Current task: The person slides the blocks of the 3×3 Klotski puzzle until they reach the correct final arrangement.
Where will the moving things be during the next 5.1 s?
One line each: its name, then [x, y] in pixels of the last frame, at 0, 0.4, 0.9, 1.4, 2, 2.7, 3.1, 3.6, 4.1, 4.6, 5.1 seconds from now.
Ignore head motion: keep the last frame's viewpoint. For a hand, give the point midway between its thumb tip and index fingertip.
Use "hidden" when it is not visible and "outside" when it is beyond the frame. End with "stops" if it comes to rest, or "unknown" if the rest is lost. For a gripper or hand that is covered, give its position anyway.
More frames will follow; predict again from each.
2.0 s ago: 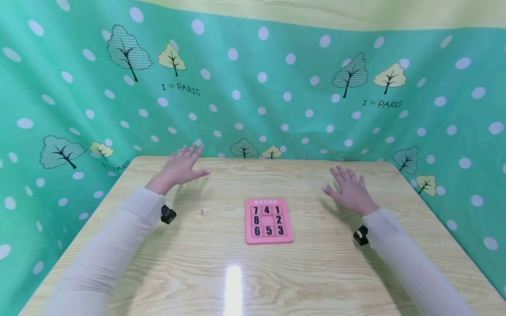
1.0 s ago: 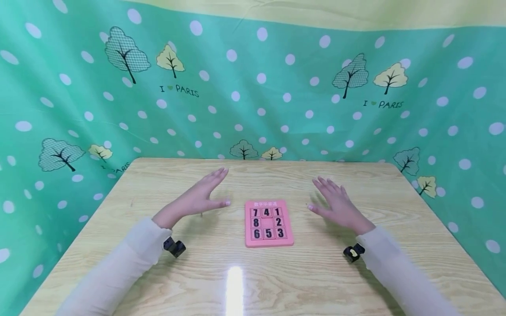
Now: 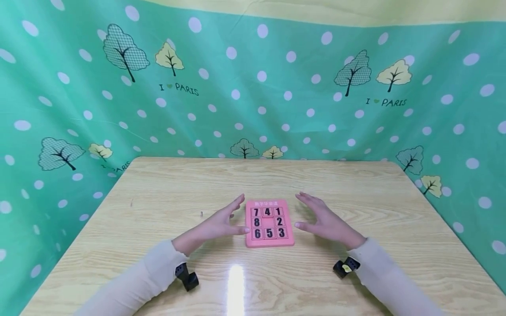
pink number 5 tile: [270, 233] [270, 233] [270, 233] [270, 233] [270, 231] [269, 223] stops
left hand: [243, 212] [247, 217] stops
right hand: [294, 210] [287, 217] [277, 224] [272, 227] [269, 231] [268, 224] [268, 221] [280, 229] [284, 235] stops

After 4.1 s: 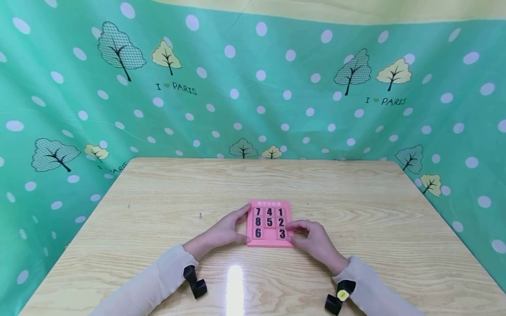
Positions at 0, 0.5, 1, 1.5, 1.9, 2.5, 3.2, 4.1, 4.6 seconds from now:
pink number 3 tile: [282, 233] [282, 234] [280, 234] [275, 233] [270, 234] stops
right hand: [284, 236] [285, 236] [283, 236] [278, 236] [273, 235] [275, 232] [283, 222] stops

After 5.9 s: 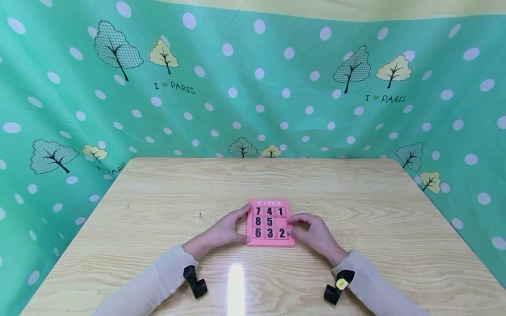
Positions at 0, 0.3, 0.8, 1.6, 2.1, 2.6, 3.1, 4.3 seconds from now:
right hand: [285, 228] [284, 218] [283, 213] [282, 215] [281, 215] [281, 216] [282, 223] [266, 213]

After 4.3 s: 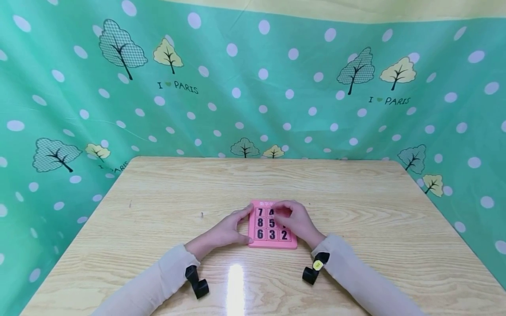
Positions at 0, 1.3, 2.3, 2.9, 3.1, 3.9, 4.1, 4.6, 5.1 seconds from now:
pink number 4 tile: [271, 212] [272, 213] [272, 213] [271, 213] [272, 213] [281, 213] stops
right hand: [269, 213] [263, 213] [263, 213] [263, 213] [263, 213] [273, 214] [274, 214] [268, 211] [258, 212]

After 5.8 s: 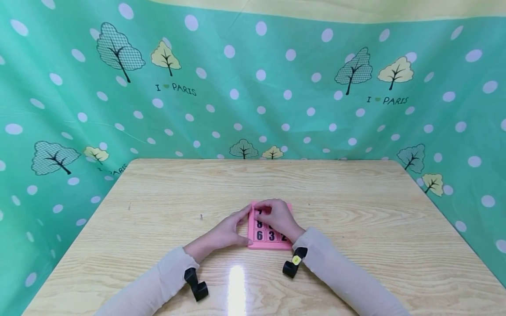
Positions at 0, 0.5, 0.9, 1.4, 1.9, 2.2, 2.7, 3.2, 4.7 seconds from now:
pink number 7 tile: [259, 213] [260, 213] [263, 214] [269, 214] stops
right hand: [250, 212] [250, 212] [254, 214] [260, 215] [261, 215] [263, 215] [263, 213] [263, 218] [260, 225]

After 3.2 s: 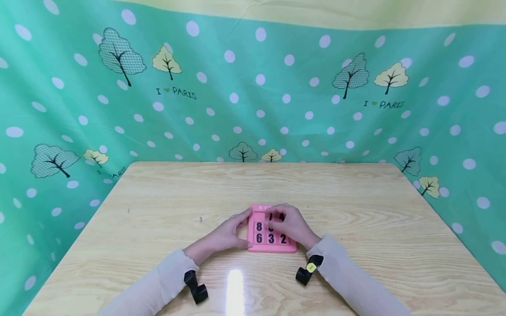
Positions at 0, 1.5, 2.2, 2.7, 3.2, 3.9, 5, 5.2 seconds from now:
pink number 8 tile: [259, 226] [259, 226] [260, 223] [259, 219] [259, 217] stops
right hand: [262, 220] [260, 227] [260, 224] [259, 220] [259, 218] [261, 223] [262, 237] [262, 238]

